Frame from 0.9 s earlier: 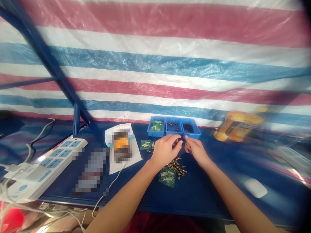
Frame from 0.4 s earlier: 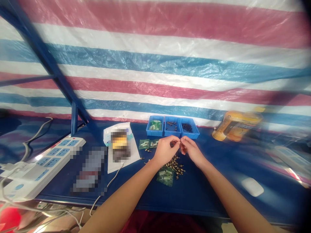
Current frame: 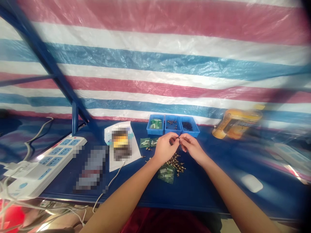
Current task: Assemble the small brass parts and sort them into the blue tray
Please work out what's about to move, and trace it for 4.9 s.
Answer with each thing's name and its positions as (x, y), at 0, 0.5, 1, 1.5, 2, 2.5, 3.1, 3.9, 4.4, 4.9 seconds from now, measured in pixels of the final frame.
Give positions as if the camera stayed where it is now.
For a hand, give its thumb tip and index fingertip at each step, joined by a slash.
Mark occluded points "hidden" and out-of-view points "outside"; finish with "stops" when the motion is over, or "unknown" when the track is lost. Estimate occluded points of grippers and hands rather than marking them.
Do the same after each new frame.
small brass part: hidden hidden (177, 145) (177, 142) (178, 139) (179, 139) (170, 132) hidden hidden hidden
small brass part: hidden hidden hidden hidden hidden hidden hidden hidden (178, 146) (181, 139)
left hand: (177, 140)/(179, 139) (175, 138)/(176, 141) (171, 142)/(175, 142) (175, 142)/(176, 141) (177, 141)/(178, 144) (178, 140)/(179, 142) (169, 132)/(173, 133) (174, 139)/(176, 140) stops
right hand: (180, 138)/(181, 141) (191, 131)/(189, 132) (179, 146)/(176, 146) (180, 143)/(178, 144) (179, 141)/(179, 139) (182, 136)/(184, 145) (187, 134)/(187, 136) (180, 147)/(180, 147) (180, 147)/(180, 148) (184, 140)/(180, 139)

